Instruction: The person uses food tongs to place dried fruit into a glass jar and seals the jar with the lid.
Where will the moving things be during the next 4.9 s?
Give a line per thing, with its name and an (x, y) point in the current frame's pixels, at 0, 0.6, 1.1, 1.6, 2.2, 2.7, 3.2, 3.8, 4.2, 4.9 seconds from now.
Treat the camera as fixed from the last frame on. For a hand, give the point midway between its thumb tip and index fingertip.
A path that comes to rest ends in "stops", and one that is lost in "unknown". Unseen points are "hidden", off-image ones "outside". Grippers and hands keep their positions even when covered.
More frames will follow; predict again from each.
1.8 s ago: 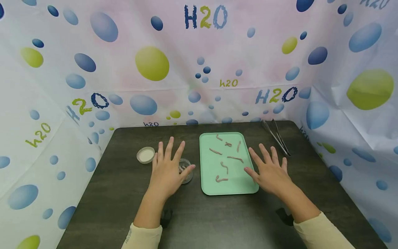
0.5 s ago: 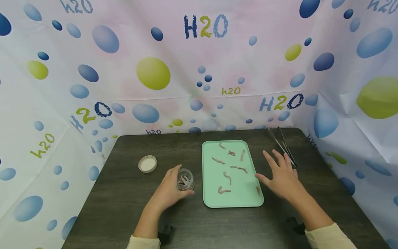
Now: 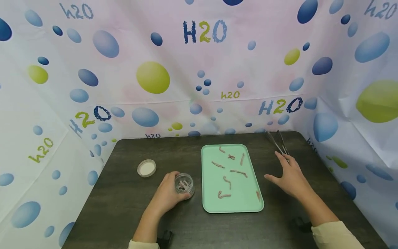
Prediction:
metal food tongs: (280, 147) (280, 147) (281, 148) (279, 147) (282, 146) (285, 145) (292, 149) (297, 155) (285, 163) (266, 169)
right hand: (271, 164) (286, 160) (288, 160) (288, 160) (292, 158) (295, 156) (294, 155) (299, 160) (286, 170) (273, 179)

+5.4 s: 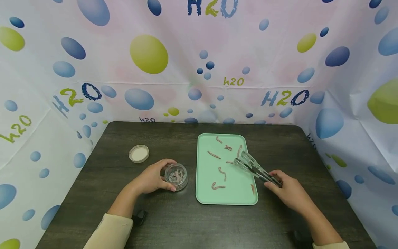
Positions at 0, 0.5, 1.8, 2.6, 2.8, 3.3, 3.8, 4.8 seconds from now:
metal food tongs: (259, 172) (256, 171) (259, 171) (240, 166) (232, 166) (207, 173) (196, 174) (213, 171)
long pink dried fruit strip: (233, 163) (233, 163) (235, 162) (216, 157) (208, 157) (183, 166) (173, 169) hidden
right hand: (266, 180) (266, 179) (270, 180) (252, 175) (244, 175) (218, 181) (208, 182) (222, 179)

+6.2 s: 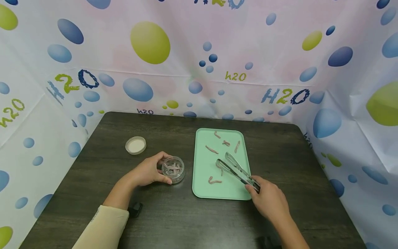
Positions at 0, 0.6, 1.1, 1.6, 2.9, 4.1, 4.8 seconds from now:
metal food tongs: (239, 173) (238, 178) (238, 179) (239, 178) (223, 167) (198, 168) (212, 160)
curved pink dried fruit strip: (221, 170) (221, 170) (216, 169) (217, 167) (200, 157) (173, 159) hidden
right hand: (248, 182) (247, 187) (247, 188) (248, 187) (234, 177) (208, 176) (222, 169)

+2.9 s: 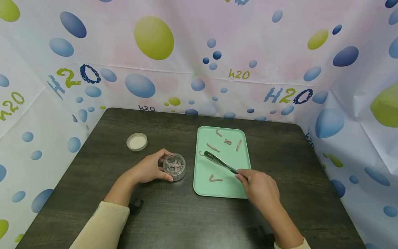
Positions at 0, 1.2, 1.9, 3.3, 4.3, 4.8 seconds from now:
metal food tongs: (225, 165) (200, 166) (214, 158) (261, 181) (259, 191) (255, 192)
curved pink dried fruit strip: (203, 155) (177, 157) hidden hidden hidden hidden
right hand: (236, 176) (210, 175) (224, 168) (271, 190) (267, 206) (263, 214)

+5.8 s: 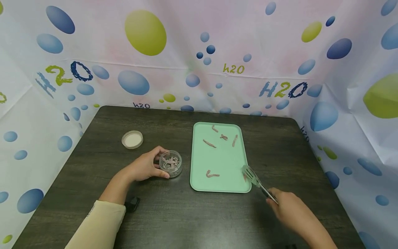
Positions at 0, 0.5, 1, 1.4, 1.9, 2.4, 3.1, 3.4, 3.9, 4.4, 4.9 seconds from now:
metal food tongs: (260, 185) (261, 183) (261, 182) (263, 183) (260, 179) (254, 171) (235, 163) (224, 162) (203, 163) (193, 165) (194, 165)
short pink dried fruit strip: (245, 177) (244, 174) (243, 173) (243, 170) (239, 167) (234, 160) (215, 153) (203, 151) (182, 156) (172, 161) hidden
right hand: (266, 199) (266, 195) (268, 200) (268, 197) (265, 193) (260, 185) (242, 177) (231, 176) (212, 177) (203, 178) (202, 178)

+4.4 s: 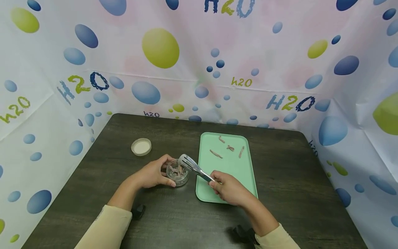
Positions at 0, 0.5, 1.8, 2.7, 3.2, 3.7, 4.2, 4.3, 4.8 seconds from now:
metal food tongs: (200, 172) (201, 172) (227, 173) (240, 186) (240, 190) (243, 192) (243, 193) (243, 192) (243, 189)
right hand: (210, 186) (208, 186) (231, 184) (247, 197) (251, 201) (253, 203) stops

